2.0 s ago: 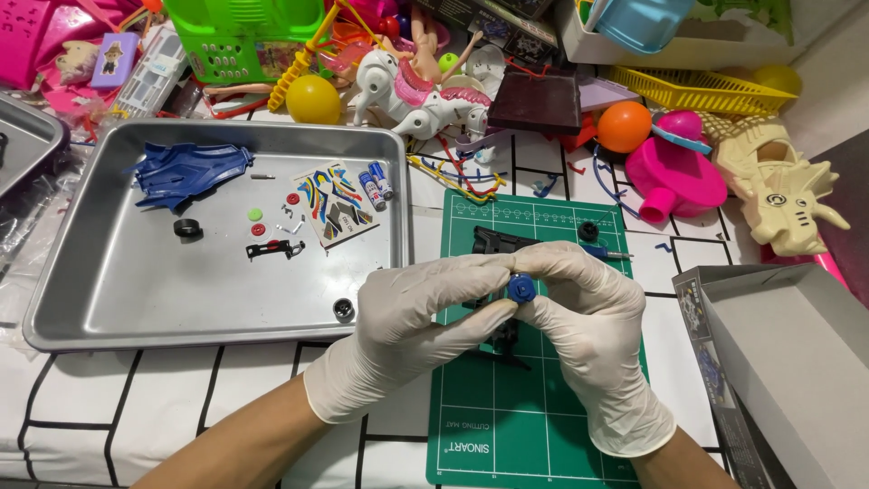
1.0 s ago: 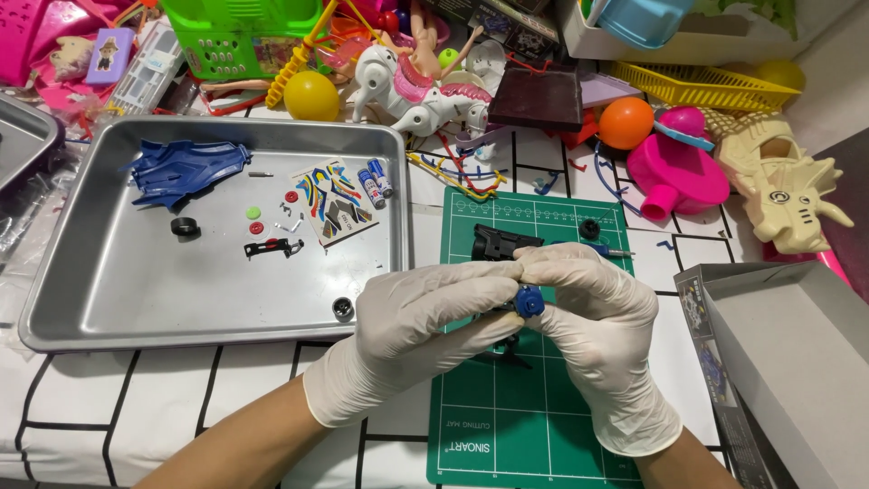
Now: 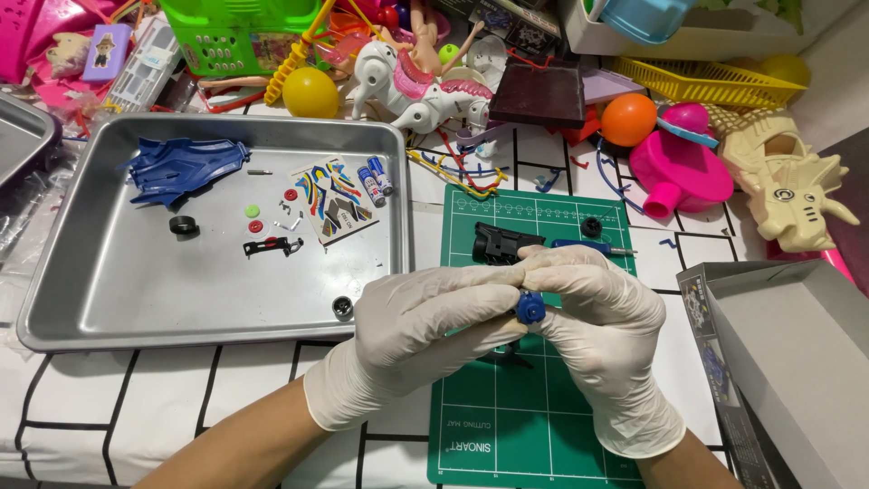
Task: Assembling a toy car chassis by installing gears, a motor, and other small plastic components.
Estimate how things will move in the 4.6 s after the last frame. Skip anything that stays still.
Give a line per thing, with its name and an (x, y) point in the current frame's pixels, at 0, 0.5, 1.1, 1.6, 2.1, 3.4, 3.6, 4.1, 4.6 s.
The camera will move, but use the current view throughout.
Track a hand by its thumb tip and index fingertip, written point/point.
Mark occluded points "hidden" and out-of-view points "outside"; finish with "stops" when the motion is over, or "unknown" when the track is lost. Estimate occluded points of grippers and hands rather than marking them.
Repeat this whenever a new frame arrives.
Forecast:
small motor with blue end cap: (530, 308) (529, 307) (532, 307) (534, 311) (534, 297) (568, 304) (568, 304) (568, 304) hidden
left hand: (522, 320)/(510, 291) (524, 318)/(511, 289) (530, 327)/(520, 296) (524, 323)/(519, 295) (521, 315)/(508, 272) (262, 198)/(280, 189) (269, 213)/(278, 201) (285, 210)/(283, 199) (395, 266)/(396, 264)
right hand: (522, 308)/(537, 284) (521, 307)/(536, 283) (526, 306)/(536, 281) (526, 307)/(536, 288) (529, 308)/(540, 274) (574, 280)/(573, 250) (569, 280)/(569, 251) (562, 277)/(561, 251) (501, 292)/(497, 275)

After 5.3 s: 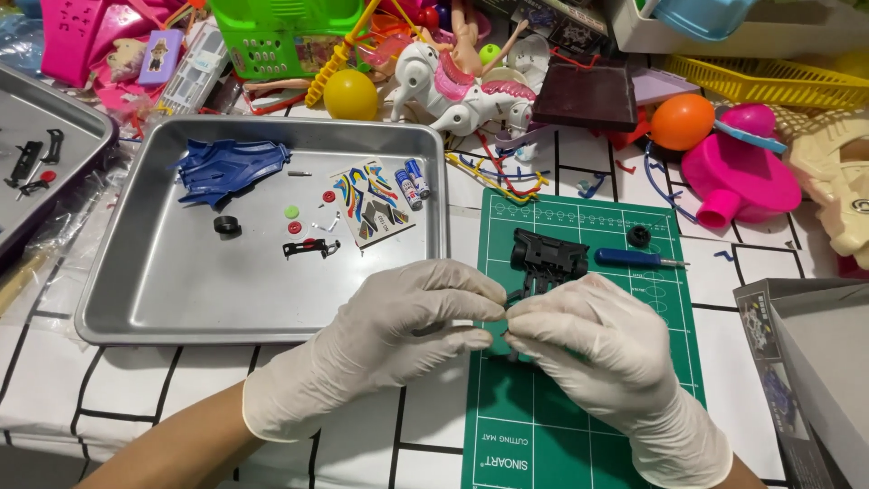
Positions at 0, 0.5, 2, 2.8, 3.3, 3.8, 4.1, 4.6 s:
black toy car chassis: (539, 288) (539, 288) (539, 288) (539, 288) (541, 308) stops
small metal contact clip: (504, 321) (498, 341) (597, 292) (592, 289) (532, 299) (533, 302) (547, 314) (551, 306)
left hand: (489, 344)/(500, 315) (489, 349)/(498, 327) (544, 300)/(582, 278) (527, 271)/(554, 252) (505, 305)/(509, 294) (513, 295)/(513, 287) (530, 324)/(546, 292) (531, 291)/(551, 269)
right hand: (506, 338)/(513, 324) (504, 345)/(510, 330) (553, 296)/(577, 247) (575, 278)/(586, 245) (553, 293)/(544, 300) (548, 294)/(536, 303) (550, 304)/(543, 301) (548, 308)/(540, 290)

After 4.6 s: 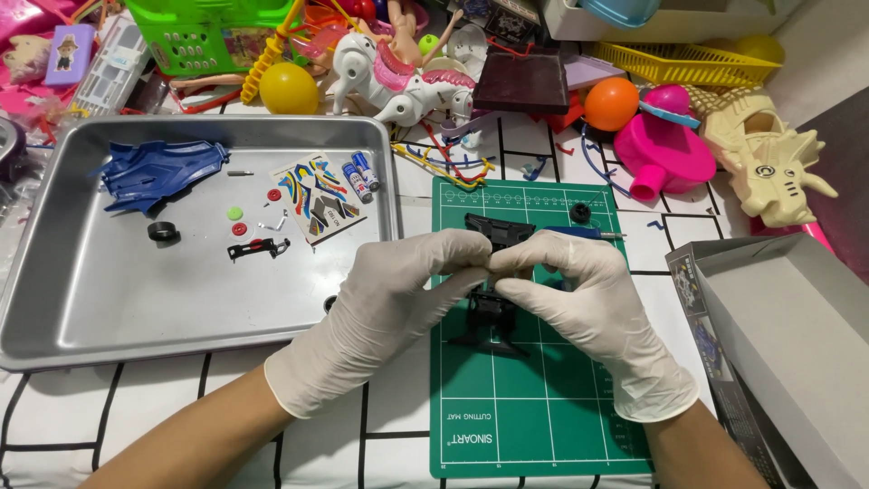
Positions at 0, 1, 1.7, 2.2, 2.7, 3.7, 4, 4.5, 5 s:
left hand: (480, 271)/(496, 247) (491, 291)/(486, 256) (457, 292)/(461, 262) (447, 260)/(463, 256) (449, 270)/(471, 260) (448, 286)/(469, 261) (450, 287)/(468, 262) (447, 280)/(465, 263) (449, 279)/(467, 264)
right hand: (497, 285)/(487, 267) (494, 279)/(487, 292) (488, 304)/(485, 297) (482, 304)/(483, 301) (481, 306)/(477, 303) (476, 307)/(476, 297) (479, 304)/(476, 297) (482, 309)/(476, 287) (484, 297)/(481, 290)

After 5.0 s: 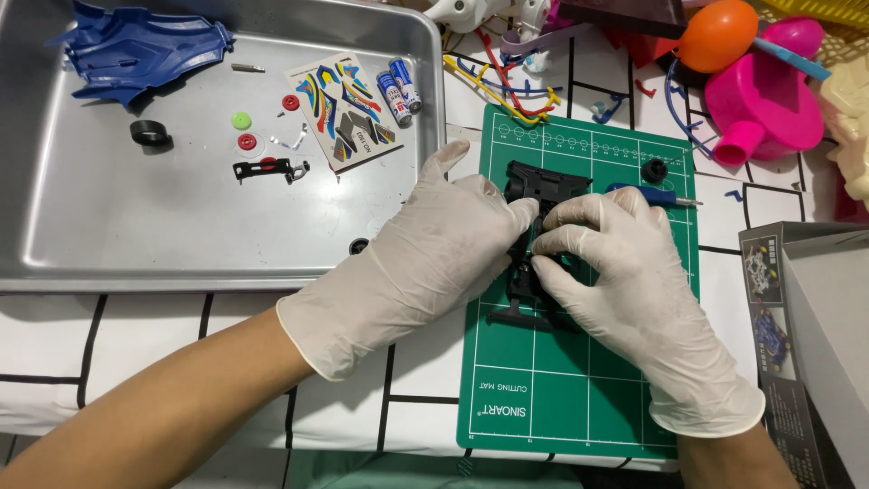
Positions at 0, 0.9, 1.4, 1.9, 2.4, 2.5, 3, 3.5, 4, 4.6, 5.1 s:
left hand: (497, 233)/(520, 217) (494, 233)/(521, 218) (493, 229)/(519, 218) (497, 230)/(514, 224) (495, 244)/(520, 216) (493, 250)/(520, 216) (496, 264)/(531, 212) (494, 267)/(536, 212) (491, 266)/(526, 200) (494, 264)/(525, 203) (495, 266)/(527, 193)
right hand: (538, 259)/(536, 251) (534, 268)/(535, 230) (534, 263)/(535, 248) (531, 258)/(536, 246) (528, 241)/(535, 244) (532, 252)/(534, 242) (534, 260)/(538, 249) (542, 255)/(541, 243) (545, 249)/(546, 247) (536, 273)/(538, 248) (539, 273)/(542, 249)

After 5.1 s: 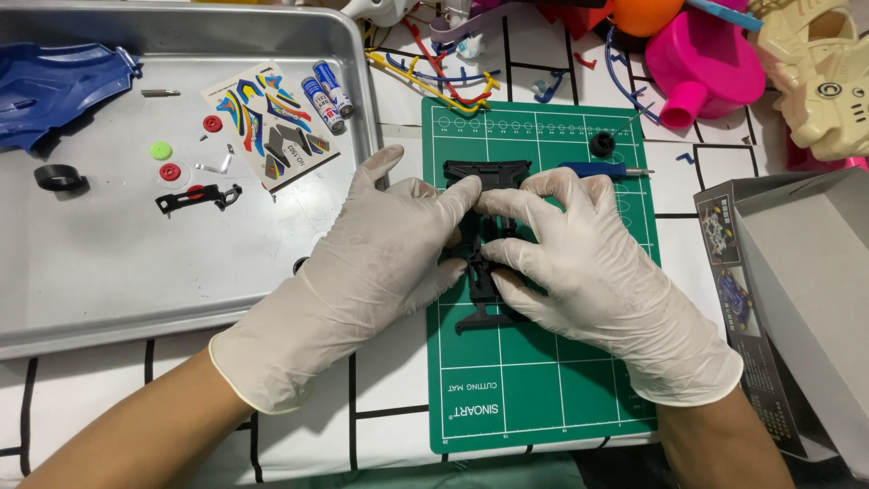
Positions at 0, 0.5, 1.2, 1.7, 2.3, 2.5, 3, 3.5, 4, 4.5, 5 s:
bent metal contact strip: (216, 168) (216, 168) hidden hidden hidden (464, 236) (486, 252) (509, 263) hidden hidden hidden
left hand: (450, 266)/(470, 188) (451, 265)/(471, 190) (340, 139)/(345, 116) (202, 161)/(239, 152) (386, 192)/(399, 187) (455, 238)/(462, 230) (466, 251)/(482, 251) (471, 270)/(474, 229) (478, 289)/(448, 245) (482, 321)/(450, 247) (470, 294)/(453, 254)
right hand: (491, 269)/(490, 245) (504, 257)/(494, 245) (544, 223)/(534, 198) (540, 219)/(534, 198) (516, 239)/(515, 222) (490, 270)/(494, 247) (483, 264)/(489, 264) (521, 267)/(515, 258) (509, 272)/(508, 264) (510, 271)/(515, 266) (502, 266)/(517, 275)

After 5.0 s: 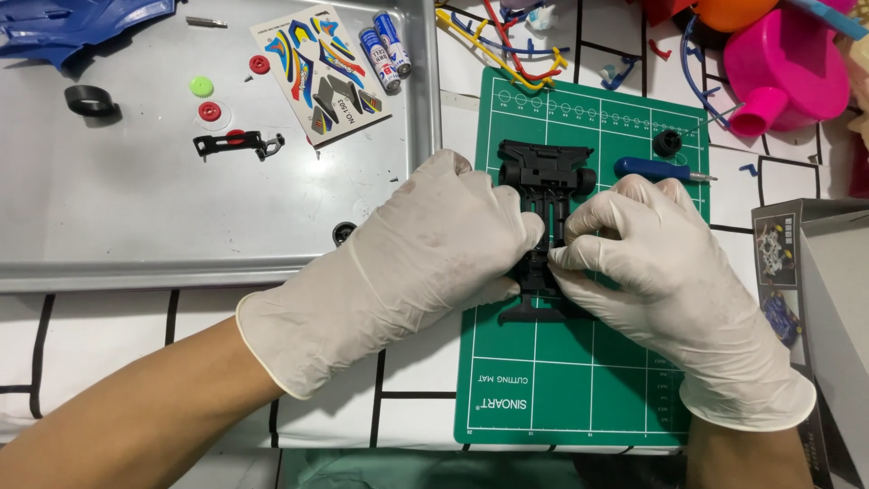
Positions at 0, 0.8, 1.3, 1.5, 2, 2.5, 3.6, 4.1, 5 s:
left hand: (507, 282)/(498, 238) (516, 298)/(496, 237) (518, 301)/(496, 238) (522, 299)/(497, 238) (522, 296)/(497, 237) (520, 295)/(497, 237) (520, 297)/(497, 237) (523, 296)/(503, 238) outside
right hand: (548, 258)/(565, 269) (569, 255)/(565, 232) (572, 256)/(559, 242) (574, 260)/(559, 249) (553, 276)/(550, 241) (563, 275)/(552, 240) (568, 272)/(555, 241) (578, 265)/(568, 236) (609, 218)/(612, 190)

